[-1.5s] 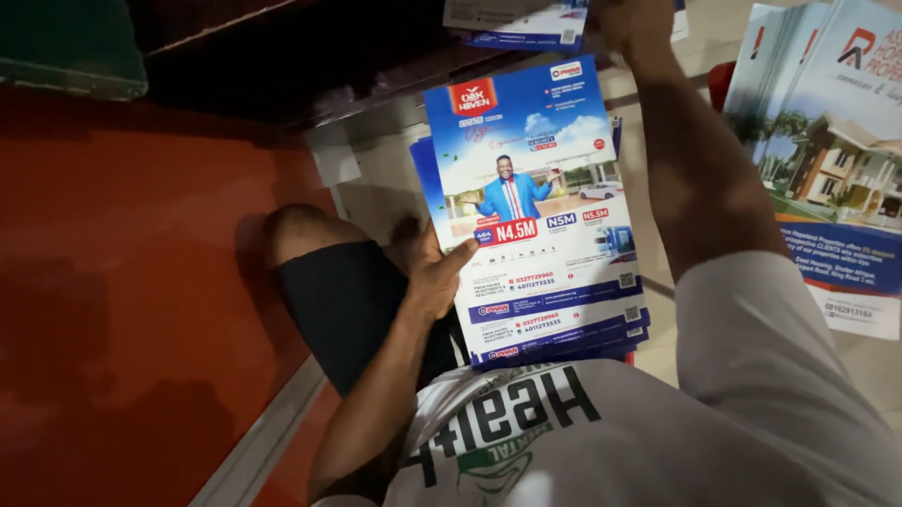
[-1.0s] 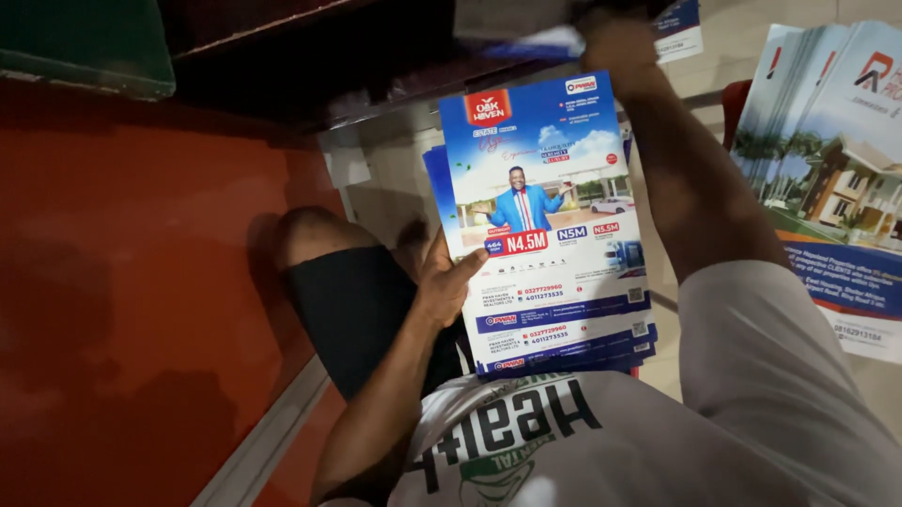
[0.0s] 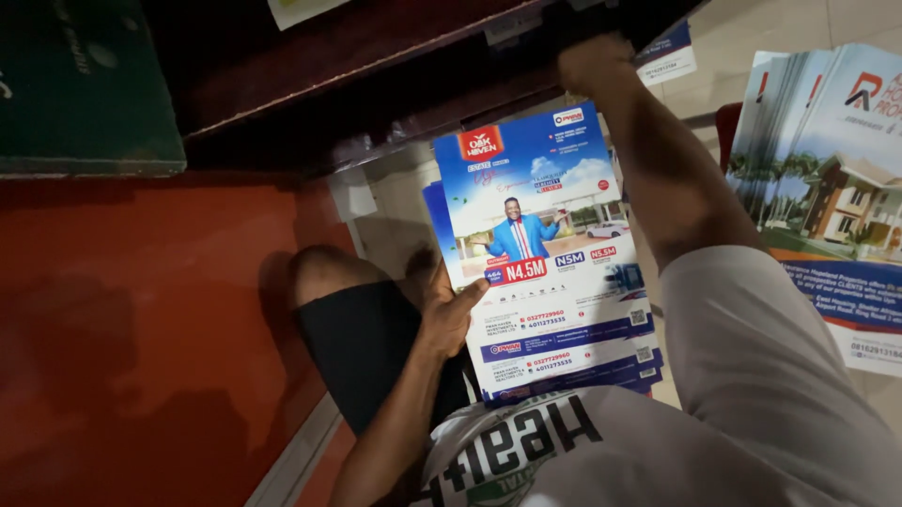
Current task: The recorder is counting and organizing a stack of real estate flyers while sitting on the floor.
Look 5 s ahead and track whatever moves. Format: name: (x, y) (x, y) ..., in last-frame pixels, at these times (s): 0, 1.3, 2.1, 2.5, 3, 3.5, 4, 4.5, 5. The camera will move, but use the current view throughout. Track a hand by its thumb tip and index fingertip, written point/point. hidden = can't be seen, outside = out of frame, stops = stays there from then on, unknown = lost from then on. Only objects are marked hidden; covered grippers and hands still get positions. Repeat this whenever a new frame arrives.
stack of blue Oak Haven flyers: (543, 251) (535, 258) (522, 285) (520, 288) (510, 279) (515, 277) (509, 283) stops
patterned brown cloth: hidden hidden (566, 215) (584, 231) (553, 264) (573, 252) (574, 290) (512, 190) (504, 168)
left hand: (485, 281)/(478, 244) (483, 287)/(475, 250) (484, 299)/(473, 259) (479, 300)/(468, 258) stops
right hand: (563, 67)/(563, 46) (611, 65)/(619, 59) (567, 250)/(556, 236) (555, 268)/(566, 257) (515, 329)/(519, 296) (557, 270)/(580, 231) (543, 347)/(543, 311) (493, 221)/(490, 197) (478, 188)/(476, 172)

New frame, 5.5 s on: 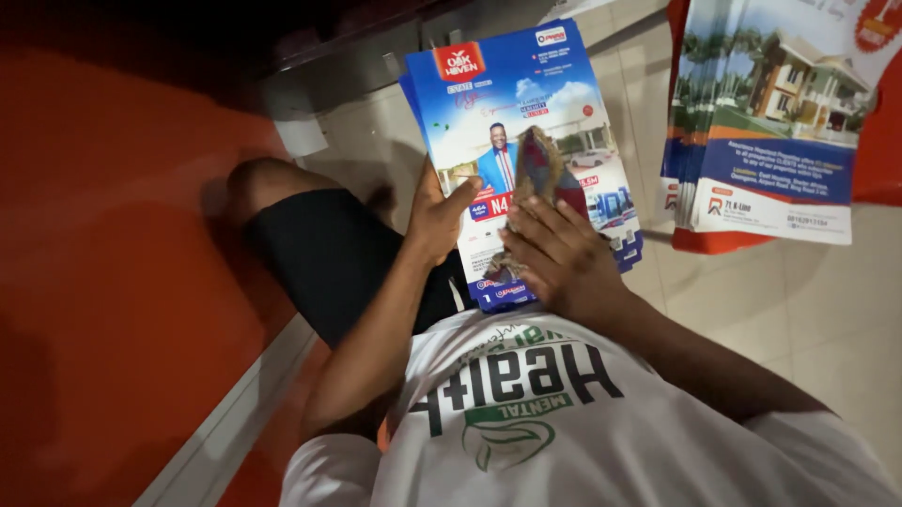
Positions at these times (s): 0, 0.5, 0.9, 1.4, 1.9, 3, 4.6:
patterned brown cloth: (540, 183) (483, 74) (552, 99) (543, 130) (586, 156) (634, 145) hidden
right hand: (528, 252)/(514, 218) (459, 146)/(452, 100) (507, 174)/(507, 127) (520, 222)/(507, 190) (555, 235)/(549, 194) (649, 139)/(647, 117) (643, 114)/(641, 108)

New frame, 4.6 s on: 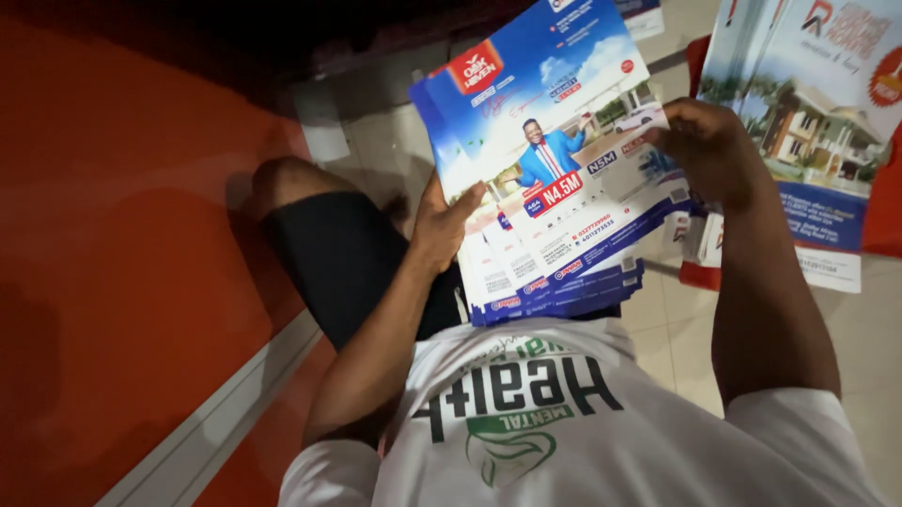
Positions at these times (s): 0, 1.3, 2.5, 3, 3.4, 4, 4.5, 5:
stack of blue Oak Haven flyers: (528, 190) (539, 173) (542, 166) (547, 166) (548, 163) (553, 165) (544, 182) (533, 194)
patterned brown cloth: hidden (630, 0) hidden hidden hidden hidden (547, 170) (599, 143)
small batch of blue Oak Haven flyers: (561, 141) outside outside hidden hidden hidden hidden hidden
left hand: (480, 187)/(472, 152) (477, 180)/(469, 150) (483, 174)/(474, 145) (488, 172)/(479, 140) (492, 170)/(482, 141) (492, 174)/(475, 134) (498, 188)/(467, 125) (487, 185)/(464, 152)
right hand: (650, 134)/(647, 128) outside outside outside outside outside (548, 217)/(561, 160) (594, 191)/(621, 159)

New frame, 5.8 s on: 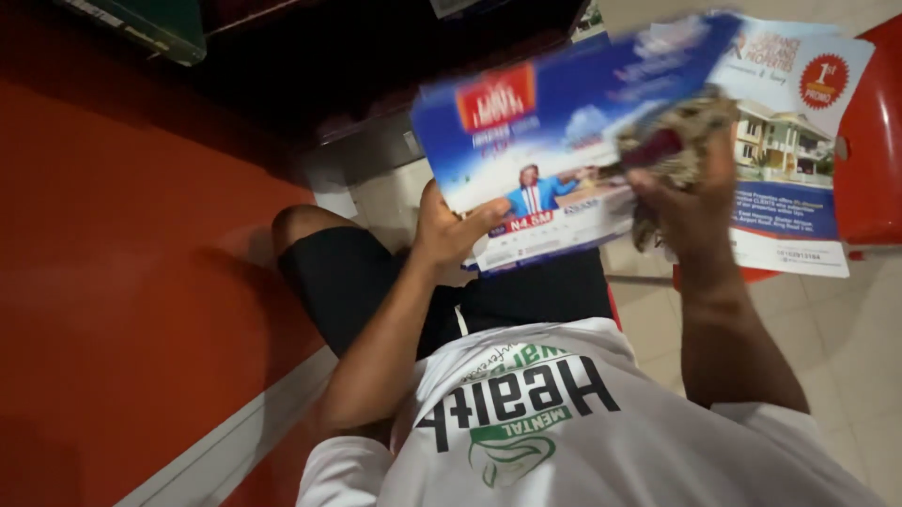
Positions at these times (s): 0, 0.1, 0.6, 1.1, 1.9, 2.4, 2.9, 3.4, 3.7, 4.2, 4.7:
stack of blue Oak Haven flyers: (564, 162) (540, 155) (553, 146) (525, 214) (520, 216) (517, 212) (514, 215) (492, 195) (514, 204) (504, 210) (510, 201)
patterned brown cloth: (676, 152) (654, 156) (662, 157) (580, 175) (519, 153) (516, 121) (508, 88) (566, 156) (584, 151) (580, 175) (511, 204)
left hand: (502, 206)/(498, 173) (494, 203)/(490, 171) (509, 199)/(503, 172) (482, 199)/(483, 190) (474, 195)/(470, 178) (473, 195)/(471, 178) (467, 197)/(464, 181) (458, 192)/(456, 175) (476, 211)/(468, 191) (460, 202)/(457, 190) (446, 200)/(442, 189)
right hand: (632, 179)/(669, 133) (618, 179)/(651, 141) (624, 195)/(655, 155) (577, 200)/(587, 155) (507, 196)/(501, 166) (499, 177)/(495, 148) (495, 127)/(489, 112) (548, 211)/(545, 188) (565, 169)/(579, 128) (560, 219)/(571, 181) (514, 246)/(512, 208)

